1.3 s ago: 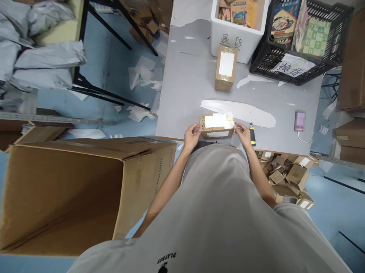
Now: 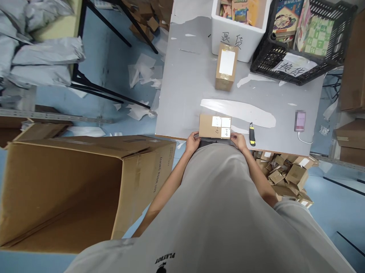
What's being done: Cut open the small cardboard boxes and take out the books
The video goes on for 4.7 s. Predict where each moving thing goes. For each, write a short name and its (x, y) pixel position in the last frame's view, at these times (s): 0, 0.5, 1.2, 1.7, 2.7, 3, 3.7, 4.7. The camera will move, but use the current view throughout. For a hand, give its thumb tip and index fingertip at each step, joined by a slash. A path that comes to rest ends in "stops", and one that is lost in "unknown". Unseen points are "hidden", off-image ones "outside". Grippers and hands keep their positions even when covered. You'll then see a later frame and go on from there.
small taped cardboard box with white labels: (215, 127) (214, 125) (228, 125) (212, 122) (209, 120) (209, 120) (209, 120) (210, 124)
yellow and black utility knife: (252, 135) (252, 135) (252, 135) (252, 135) (252, 135) (252, 135) (252, 131) (233, 125)
left hand: (200, 139)/(200, 133) (198, 124)/(197, 122) (231, 132)/(234, 128) (195, 118)/(195, 122) (213, 80)/(214, 76) (218, 65)/(222, 59) (192, 111)/(192, 113) (196, 114)/(199, 118)
right hand: (231, 139)/(227, 137) (226, 126)/(228, 129) (241, 128)/(240, 131) (225, 128)/(229, 131) (218, 87)/(217, 91) (212, 82)/(214, 80) (249, 134)/(252, 133) (228, 117)/(230, 123)

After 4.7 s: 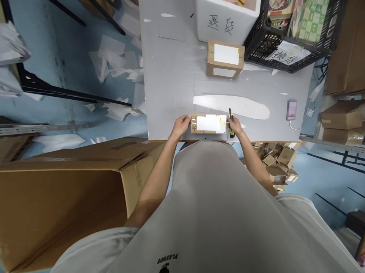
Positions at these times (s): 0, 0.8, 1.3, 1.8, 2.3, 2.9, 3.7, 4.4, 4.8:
small taped cardboard box with white labels: (209, 124) (208, 121) (206, 118) (203, 128) (208, 125) (209, 122) (206, 121) (203, 120) (203, 119)
yellow and black utility knife: (231, 124) (230, 127) (231, 123) (227, 124) (231, 130) (233, 133) (213, 121) (201, 123) (200, 122)
left hand: (192, 114)/(194, 118) (194, 126)/(193, 120) (195, 120)/(190, 116) (191, 124)/(188, 119) (200, 131)/(198, 125) (205, 130)/(205, 122) (201, 129)/(198, 119) stops
right hand: (224, 113)/(227, 119) (225, 119)/(224, 122) (227, 112)/(226, 117) (224, 114)/(225, 120) (227, 125)/(229, 127) (229, 126)/(232, 128) (214, 122)/(217, 119) (202, 125)/(205, 123) (203, 124)/(205, 122)

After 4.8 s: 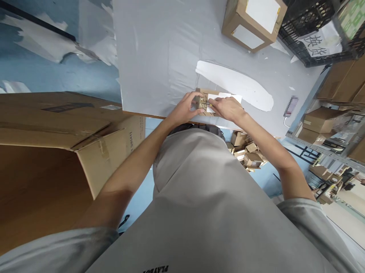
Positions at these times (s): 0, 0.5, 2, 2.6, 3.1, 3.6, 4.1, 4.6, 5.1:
small taped cardboard box with white labels: (217, 102) (217, 101) (210, 103) (214, 103) (208, 102) (215, 104) (216, 115) stops
yellow and black utility knife: (214, 105) (225, 109) hidden hidden (236, 112) (242, 114) (236, 123) (238, 126) (209, 120)
left hand: (203, 112)/(203, 98) (204, 111)/(203, 98) (194, 86)/(190, 94) (196, 89)/(196, 97) (186, 81)/(184, 90) (192, 100)/(190, 102) (199, 109)/(207, 98) (205, 102)/(207, 100) (209, 108)/(204, 102)
right hand: (210, 107)/(210, 104) (211, 106)/(206, 102) (235, 109)/(230, 109) (233, 109)/(228, 108) (237, 111)/(230, 110) (239, 114)/(234, 106) (236, 122)/(231, 116) (238, 126)/(236, 119) (207, 122)/(206, 114)

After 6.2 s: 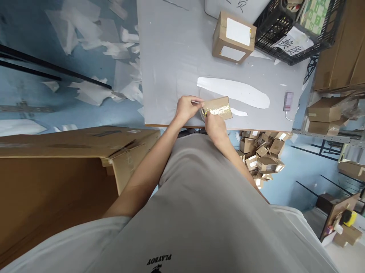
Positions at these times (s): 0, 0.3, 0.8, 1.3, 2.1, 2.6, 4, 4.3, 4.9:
small taped cardboard box with white labels: (217, 109) (217, 110) (216, 109) (215, 107) (214, 108) (214, 107) (195, 110) (201, 112) (199, 111)
yellow and black utility knife: (205, 115) (205, 118) (224, 118) (233, 118) (230, 114) (230, 112) (220, 115) (211, 114) (193, 114)
left hand: (203, 105)/(204, 102) (202, 105)/(203, 103) (201, 102)/(204, 98) (226, 118)/(229, 112) (225, 117)/(231, 110) (226, 117)/(231, 110) (181, 116)/(178, 103) (187, 115)/(182, 103) (187, 115)/(186, 106)
right hand: (207, 118)/(204, 116) (211, 123)/(205, 123) (222, 120)/(220, 117) (229, 116)/(228, 121) (229, 115)/(230, 114) (231, 115)/(231, 113) (213, 108)/(215, 114) unknown

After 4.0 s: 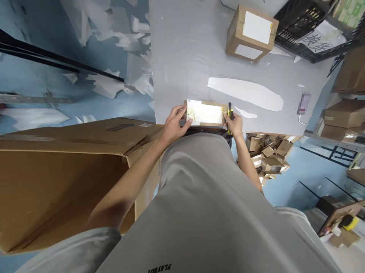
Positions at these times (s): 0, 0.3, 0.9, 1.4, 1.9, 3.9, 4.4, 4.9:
small taped cardboard box with white labels: (206, 114) (211, 116) (210, 116) (210, 115) (211, 117) (200, 112) (211, 107) (213, 106)
yellow and black utility knife: (230, 119) (221, 119) (203, 118) (201, 116) (247, 122) (228, 116) (230, 105) (223, 111)
left hand: (192, 121)/(190, 106) (198, 119)/(193, 105) (198, 120)/(197, 109) (198, 120)/(197, 108) (197, 120)/(196, 108) (182, 105)/(173, 104) (203, 110)/(200, 102) (201, 102)/(198, 96)

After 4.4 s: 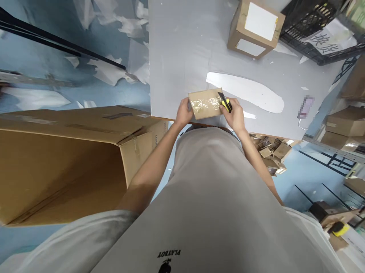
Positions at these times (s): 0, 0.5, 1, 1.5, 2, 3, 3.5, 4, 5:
yellow and black utility knife: (226, 103) (217, 110) (200, 111) (200, 110) (198, 111) (197, 117) (197, 120) (196, 122) (227, 110)
left hand: (199, 106)/(196, 98) (195, 98)/(194, 92) (196, 97)/(196, 94) (195, 96)/(196, 94) (195, 96)/(196, 94) (195, 98)/(196, 97) (197, 100)/(197, 100) (196, 94)/(196, 93) (223, 111)/(223, 105)
right hand: (219, 107)/(220, 95) (212, 110)/(214, 106) (198, 112)/(200, 109) (196, 112)/(201, 106) (195, 113)/(199, 113) (197, 121)/(200, 120) unknown

